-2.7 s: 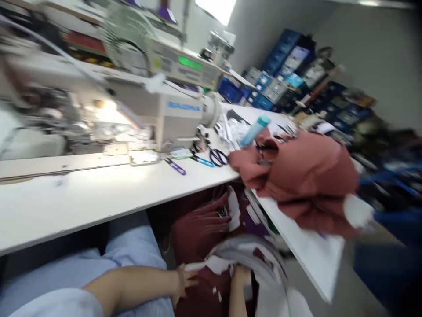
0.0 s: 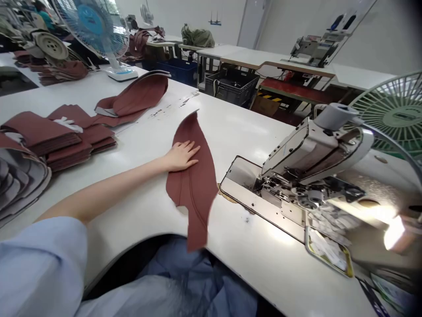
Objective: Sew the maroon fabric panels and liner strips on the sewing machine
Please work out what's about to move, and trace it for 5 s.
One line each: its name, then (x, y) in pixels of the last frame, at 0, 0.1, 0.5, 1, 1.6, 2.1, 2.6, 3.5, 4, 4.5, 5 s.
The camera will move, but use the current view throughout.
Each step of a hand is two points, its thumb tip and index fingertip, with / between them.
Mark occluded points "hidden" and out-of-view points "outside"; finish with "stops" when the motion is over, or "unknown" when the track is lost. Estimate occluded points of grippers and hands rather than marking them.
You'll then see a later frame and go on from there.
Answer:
narrow curved maroon fabric panel: (194, 180) (199, 189) (219, 172) (225, 174) (234, 147) (238, 148) (242, 147) (241, 155) (242, 156) (243, 154) (243, 152)
grey-backed maroon liner strip: (41, 130) (41, 130) (41, 130) (143, 149) (243, 167) (241, 172) (244, 173) (226, 165) (233, 167) (235, 163) (235, 162)
left hand: (198, 160)/(200, 147) (203, 164)/(204, 150) (117, 126)/(117, 116) unknown

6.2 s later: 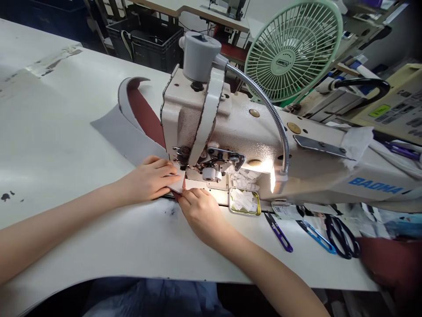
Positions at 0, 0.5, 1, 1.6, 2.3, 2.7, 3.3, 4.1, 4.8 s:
narrow curved maroon fabric panel: (145, 119) (152, 109) (163, 107) (171, 99) (169, 84) (158, 107) (143, 138) stops
grey-backed maroon liner strip: (131, 144) (136, 138) (138, 133) (139, 126) (135, 124) (137, 127) (106, 164) (101, 160) (109, 159)
small white label: hidden hidden hidden hidden hidden hidden (182, 194) (173, 190) (175, 190)
right hand: (183, 201)/(183, 203) (180, 197)/(175, 188) (181, 189)/(175, 179) (181, 188)/(176, 177) (227, 175)/(229, 170) (237, 180)/(235, 172) (187, 191)/(184, 191) (172, 196)/(171, 187) (183, 195)/(177, 191)

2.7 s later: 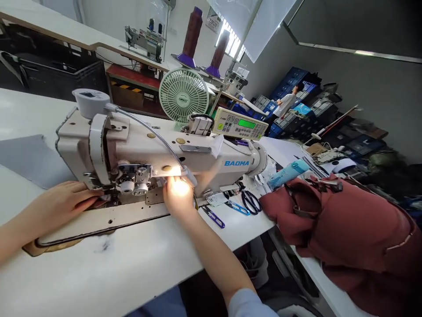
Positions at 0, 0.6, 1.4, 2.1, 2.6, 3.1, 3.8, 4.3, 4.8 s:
narrow curved maroon fabric panel: (68, 136) (52, 170) (55, 171) (50, 170) (56, 168) (75, 152) (74, 148) (76, 139) (78, 133)
grey-backed maroon liner strip: (32, 160) outside outside outside outside (20, 183) (25, 181) (26, 171) (31, 162)
small white label: hidden (115, 217) (102, 216) (104, 216) (99, 212) (110, 197) (110, 199) (112, 196) hidden
left hand: (93, 195)/(100, 199) (79, 240)/(94, 233) (72, 238)/(89, 219) (75, 238)/(97, 222) (67, 244)/(95, 219) (92, 213)/(111, 196) (92, 214)/(108, 204) (96, 202)/(107, 195) (101, 191)/(109, 191)
right hand: (168, 183)/(166, 177) (121, 211)/(118, 213) (102, 223)/(100, 215) (115, 217)/(107, 216) (111, 223)/(92, 226) (123, 206)/(110, 202) (111, 217)/(110, 218) (119, 211)/(110, 204) (121, 205)/(114, 194)

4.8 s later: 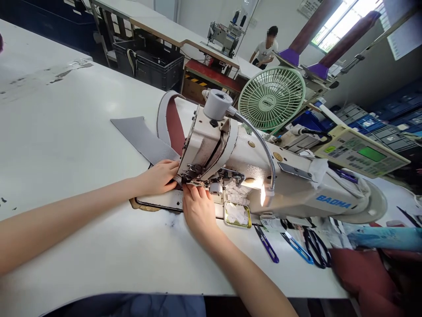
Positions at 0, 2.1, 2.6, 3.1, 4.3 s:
narrow curved maroon fabric panel: (173, 126) hidden (49, 132) stops
grey-backed maroon liner strip: (145, 143) hidden hidden outside (57, 182)
large maroon panel with black tab: hidden hidden (110, 237) (118, 253) (58, 264)

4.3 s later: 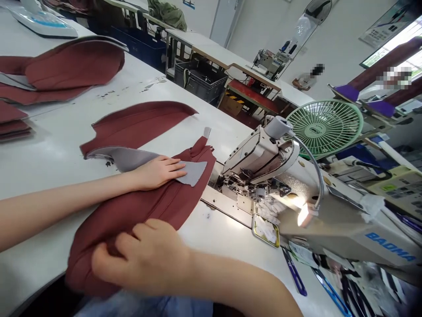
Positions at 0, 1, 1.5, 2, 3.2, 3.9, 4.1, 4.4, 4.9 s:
grey-backed maroon liner strip: (142, 161) (79, 83) (175, 175) (175, 161) (163, 164) (165, 172) stops
large maroon panel with black tab: (142, 216) (121, 207) (126, 228) (128, 222) (152, 223) (155, 231) stops
left hand: (173, 175)/(185, 174) (90, 109)/(89, 100) (175, 176)/(194, 180) (198, 180)/(209, 185) (201, 188)/(215, 186) (207, 194)/(219, 191) (207, 195)/(218, 191) (207, 192)/(216, 191) (209, 191)/(214, 192)
right hand: (108, 276)/(106, 265) (183, 176)/(174, 161) (191, 208)/(189, 196) (184, 202)/(176, 186) (190, 223)/(188, 204) (193, 233)/(190, 214) (192, 234)/(191, 213) (195, 232)/(196, 211) (196, 228)/(201, 212)

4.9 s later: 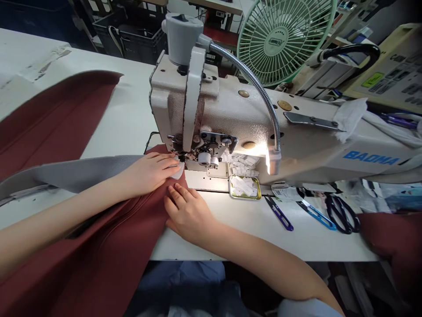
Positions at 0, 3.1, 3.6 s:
grey-backed maroon liner strip: (89, 172) (101, 157) (90, 173)
large maroon panel with black tab: (102, 245) (101, 221) (93, 240)
left hand: (169, 172)/(179, 170) (175, 155)/(177, 160) (157, 174)/(171, 171)

